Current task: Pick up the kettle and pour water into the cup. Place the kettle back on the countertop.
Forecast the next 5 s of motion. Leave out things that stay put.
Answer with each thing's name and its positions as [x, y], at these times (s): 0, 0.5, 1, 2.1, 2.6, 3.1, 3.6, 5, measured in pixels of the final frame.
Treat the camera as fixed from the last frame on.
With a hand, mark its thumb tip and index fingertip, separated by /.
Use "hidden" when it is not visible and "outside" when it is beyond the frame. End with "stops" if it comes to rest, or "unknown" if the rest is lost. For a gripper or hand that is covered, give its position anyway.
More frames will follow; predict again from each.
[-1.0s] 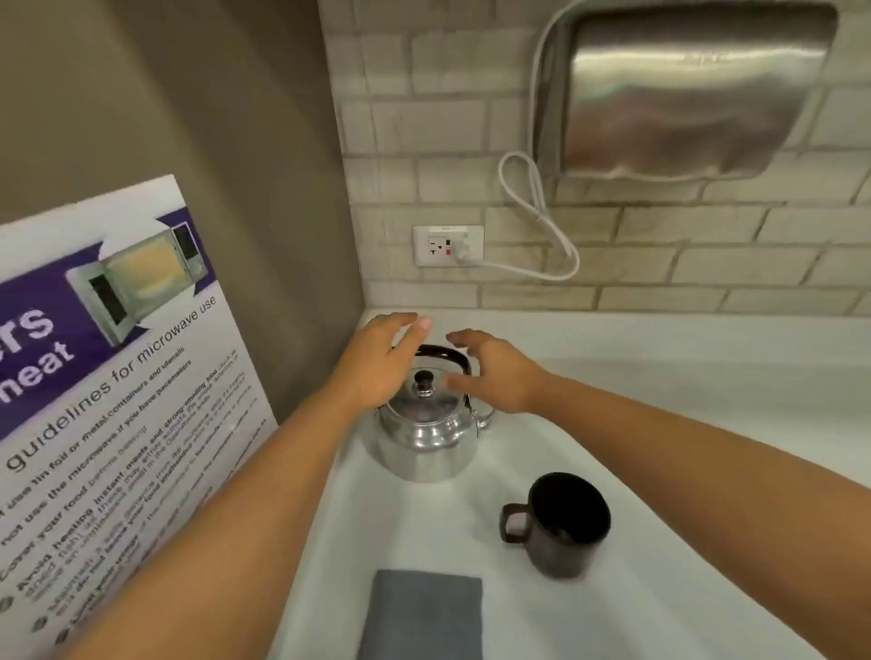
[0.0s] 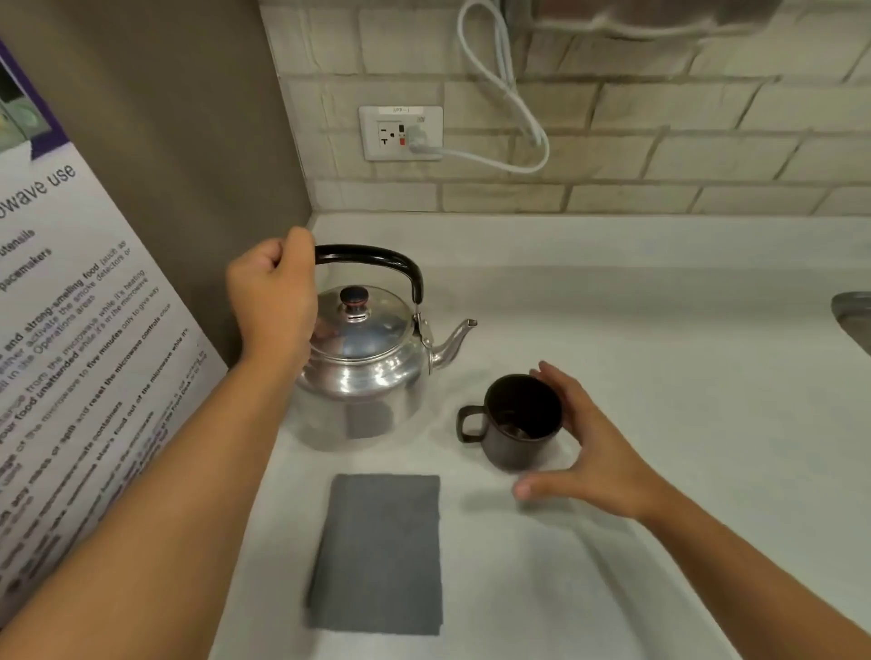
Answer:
silver kettle with black handle: [359, 365] [368, 402] [377, 372] [366, 321] [367, 322] [389, 349] [373, 330] [380, 343]
left hand: [306, 239]/[298, 283] [337, 246]/[325, 296] [407, 218]/[395, 263] [451, 161]/[426, 197] [439, 167]/[420, 208] [401, 206]/[391, 253] [305, 174]/[291, 209] [354, 236]/[354, 255]
right hand: [513, 495]/[530, 366] [492, 448]/[531, 383] [495, 449]/[530, 381] [496, 449]/[526, 377] [495, 449]/[525, 377] [494, 450]/[525, 376] [504, 415]/[544, 318] [408, 250]/[407, 246]

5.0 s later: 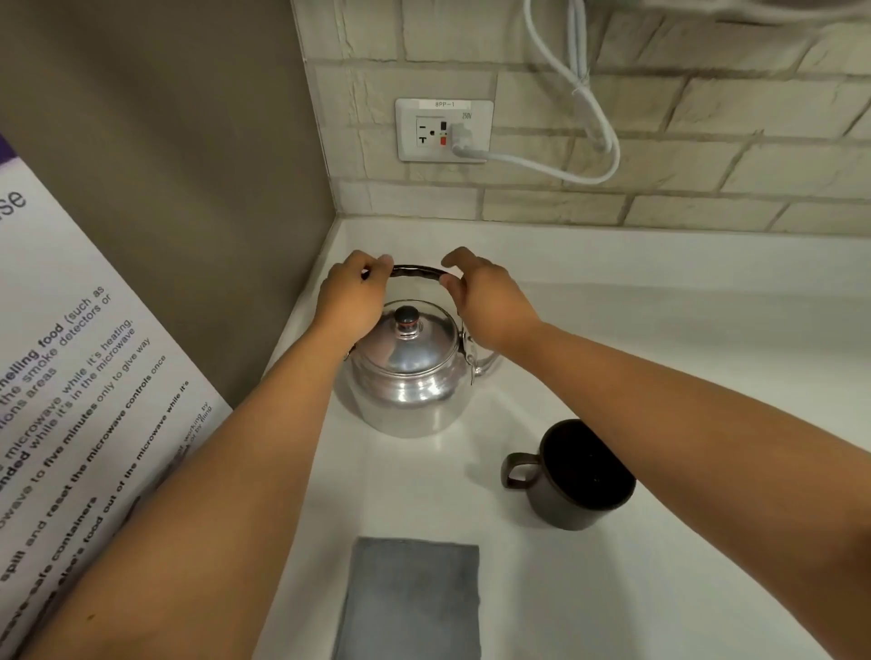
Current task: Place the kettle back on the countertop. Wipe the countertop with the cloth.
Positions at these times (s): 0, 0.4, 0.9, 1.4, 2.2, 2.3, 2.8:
gray cloth: [411, 607] [411, 607] [411, 607] [430, 490] [710, 631] [727, 557] [687, 482]
left hand: [385, 252]/[384, 271] [393, 271]/[368, 301] [426, 448]/[428, 453] [457, 499]/[447, 443] [563, 634]/[575, 622] [490, 554]/[500, 534] [478, 530]/[475, 484]
right hand: [448, 271]/[446, 264] [446, 285]/[441, 293] [615, 413]/[626, 348] [631, 607]/[668, 519] outside/[667, 577] [703, 569]/[693, 508] [664, 499]/[666, 443]

